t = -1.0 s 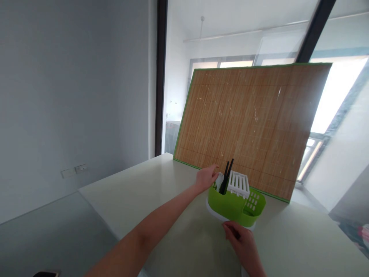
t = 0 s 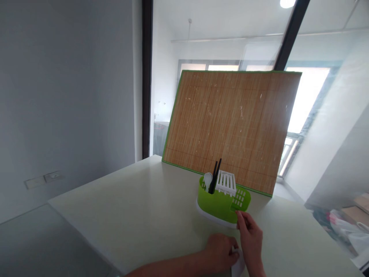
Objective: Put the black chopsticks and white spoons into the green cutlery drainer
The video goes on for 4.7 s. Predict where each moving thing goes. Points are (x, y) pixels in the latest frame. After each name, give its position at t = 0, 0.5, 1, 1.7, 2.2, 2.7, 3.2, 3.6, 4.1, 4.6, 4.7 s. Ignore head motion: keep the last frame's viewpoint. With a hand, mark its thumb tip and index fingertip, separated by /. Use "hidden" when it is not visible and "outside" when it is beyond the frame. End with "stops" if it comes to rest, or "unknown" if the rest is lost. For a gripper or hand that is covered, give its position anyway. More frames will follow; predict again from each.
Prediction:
white spoon: (237, 265) (237, 262) (237, 263) (236, 261) (233, 253) (201, 165) (208, 180) stops
left hand: (237, 255)/(237, 251) (235, 256)/(235, 252) (236, 257)/(236, 252) (235, 257)/(235, 253) (230, 245)/(232, 243) (194, 152)/(193, 151) (206, 171)/(204, 171) (206, 175)/(204, 177) (213, 242)/(209, 245) (212, 252)/(211, 253) (212, 252)/(211, 253)
right hand: (239, 214)/(237, 216) (238, 215)/(237, 217) (237, 215)/(236, 217) (237, 215)/(236, 217) (238, 214)/(238, 216) (238, 214)/(238, 216) (238, 214)/(238, 216) (237, 214)/(236, 216) (235, 215)/(234, 219) (211, 225)/(213, 237) (211, 226)/(213, 238)

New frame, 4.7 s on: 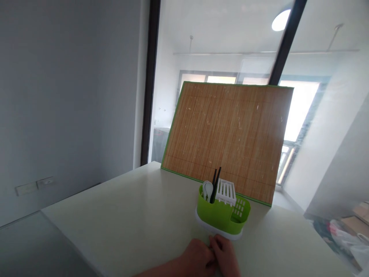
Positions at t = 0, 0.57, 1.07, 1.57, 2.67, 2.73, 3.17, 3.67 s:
green cutlery drainer: (223, 212) (223, 212) (222, 211) (223, 210) (285, 222) (288, 223) (294, 225) (294, 225)
right hand: (211, 237)/(213, 249) (213, 237)/(213, 248) (235, 221)/(237, 213) (229, 224)/(231, 223) (295, 238)/(296, 239) (299, 239)/(301, 241) unknown

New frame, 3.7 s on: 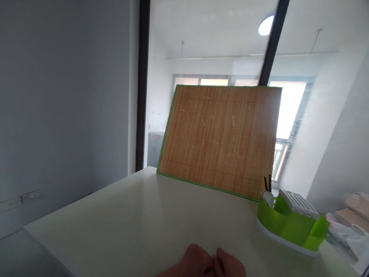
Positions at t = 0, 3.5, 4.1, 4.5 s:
green cutlery drainer: (291, 224) (296, 222) (259, 212) (226, 201)
left hand: (213, 270)/(208, 273) (286, 220)/(278, 215) (249, 207)/(243, 205) (215, 198)/(212, 196)

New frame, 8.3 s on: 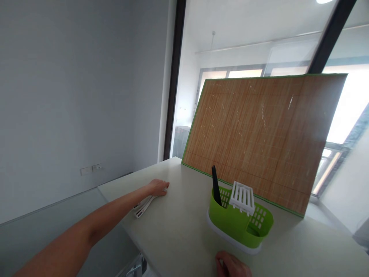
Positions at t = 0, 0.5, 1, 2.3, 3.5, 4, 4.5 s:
black chopsticks: (216, 185) (216, 185) (219, 185) (186, 158) (133, 189) stops
white spoon: (144, 205) (150, 200) stops
left hand: (165, 192)/(167, 189) (180, 181)/(178, 176) (223, 178)/(223, 184) (194, 155)/(189, 160) (150, 180)/(147, 180) stops

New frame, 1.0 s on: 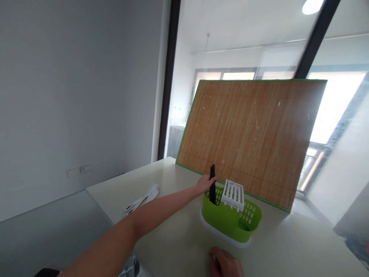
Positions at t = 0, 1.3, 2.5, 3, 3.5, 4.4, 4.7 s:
green cutlery drainer: (229, 215) (229, 215) (229, 215) (229, 215) (229, 215) (229, 209) (204, 192)
black chopsticks: (212, 184) (180, 158) (125, 191) stops
left hand: (216, 178)/(216, 183) (187, 155)/(182, 160) (143, 181)/(140, 181) (143, 182)/(140, 183) (144, 182)/(140, 182) (246, 236)/(247, 236) unknown

